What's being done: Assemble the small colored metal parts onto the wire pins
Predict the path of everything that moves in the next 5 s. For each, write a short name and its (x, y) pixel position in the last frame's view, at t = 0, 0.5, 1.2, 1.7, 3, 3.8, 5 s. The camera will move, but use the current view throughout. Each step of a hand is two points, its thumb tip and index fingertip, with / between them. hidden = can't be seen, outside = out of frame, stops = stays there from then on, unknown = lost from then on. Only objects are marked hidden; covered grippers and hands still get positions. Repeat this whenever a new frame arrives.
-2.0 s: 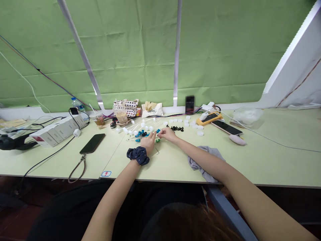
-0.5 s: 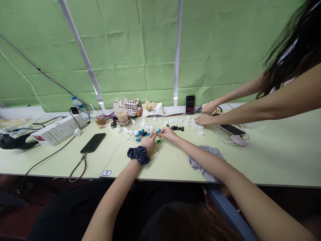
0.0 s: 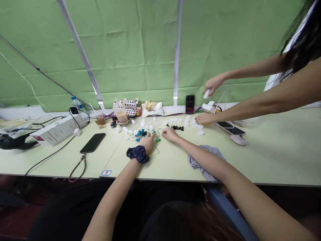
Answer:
small hex key: (160, 135) (159, 135) (169, 156) (181, 149) (157, 138) (158, 138) hidden
left hand: (150, 140)/(155, 133) (150, 136)/(152, 134) (150, 135)/(152, 134) (139, 133)/(138, 132) (152, 136)/(150, 134) (152, 134)/(154, 133) (147, 131)/(149, 130)
right hand: (162, 135)/(162, 136) (160, 134)/(161, 135) (170, 153)/(174, 158) (182, 149)/(186, 155) (155, 136)/(155, 139) (156, 137)/(154, 138) (154, 135)/(154, 136)

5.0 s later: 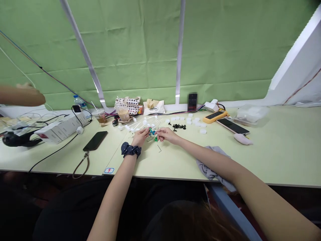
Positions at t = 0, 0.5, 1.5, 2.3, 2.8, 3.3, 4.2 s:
green metal part with pin: (151, 130) (154, 130) (155, 133) (158, 136) stops
left hand: (149, 128)/(151, 128) (152, 131)/(153, 129) (156, 136)/(155, 133) (157, 137)/(157, 134) stops
right hand: (156, 133)/(156, 134) (156, 133)/(156, 135) (158, 136)/(159, 138) (160, 136)/(159, 140) (160, 138)/(161, 138) (161, 136)/(160, 137) (159, 137)/(159, 135)

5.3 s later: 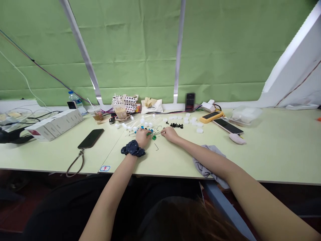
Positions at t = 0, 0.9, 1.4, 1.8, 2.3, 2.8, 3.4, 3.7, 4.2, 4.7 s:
blue metal part with pin: hidden hidden (140, 129) (141, 131) (153, 130) (155, 130) stops
left hand: (151, 135)/(153, 133) (143, 133)/(146, 131) (142, 127)/(142, 127) (147, 128)/(146, 129) (152, 131)/(153, 134) stops
right hand: (162, 134)/(161, 134) (161, 133)/(160, 135) (157, 133)/(158, 134) (154, 134)/(154, 135) (154, 133)/(155, 135) (155, 133)/(156, 134) (157, 135)/(158, 135) (159, 135)/(159, 138) (159, 134)/(158, 135) (157, 135)/(157, 136)

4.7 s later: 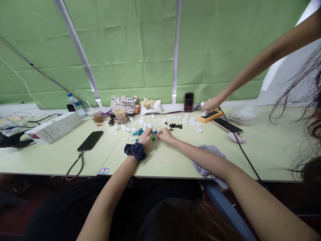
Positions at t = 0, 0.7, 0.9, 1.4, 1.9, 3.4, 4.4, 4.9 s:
left hand: (152, 134)/(153, 137) (154, 136)/(155, 139) (153, 135)/(154, 138) (154, 135)/(155, 138) (151, 132)/(150, 130) (152, 132)/(154, 128) (154, 133)/(156, 130) (154, 134)/(155, 131)

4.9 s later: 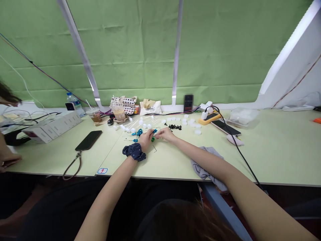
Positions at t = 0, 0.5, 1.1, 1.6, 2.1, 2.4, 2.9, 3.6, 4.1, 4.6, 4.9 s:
blue metal part with pin: hidden hidden hidden hidden hidden hidden (143, 132) (151, 132) (152, 132) (154, 132) (156, 134)
left hand: (153, 134)/(155, 132) (153, 134)/(155, 131) (153, 135)/(155, 132) (152, 136)/(154, 134) (146, 135)/(146, 133) (145, 136)/(145, 137) (148, 131)/(148, 132) (151, 132)/(151, 133) (151, 132)/(152, 134) (151, 133)/(153, 134) (153, 134)/(156, 133)

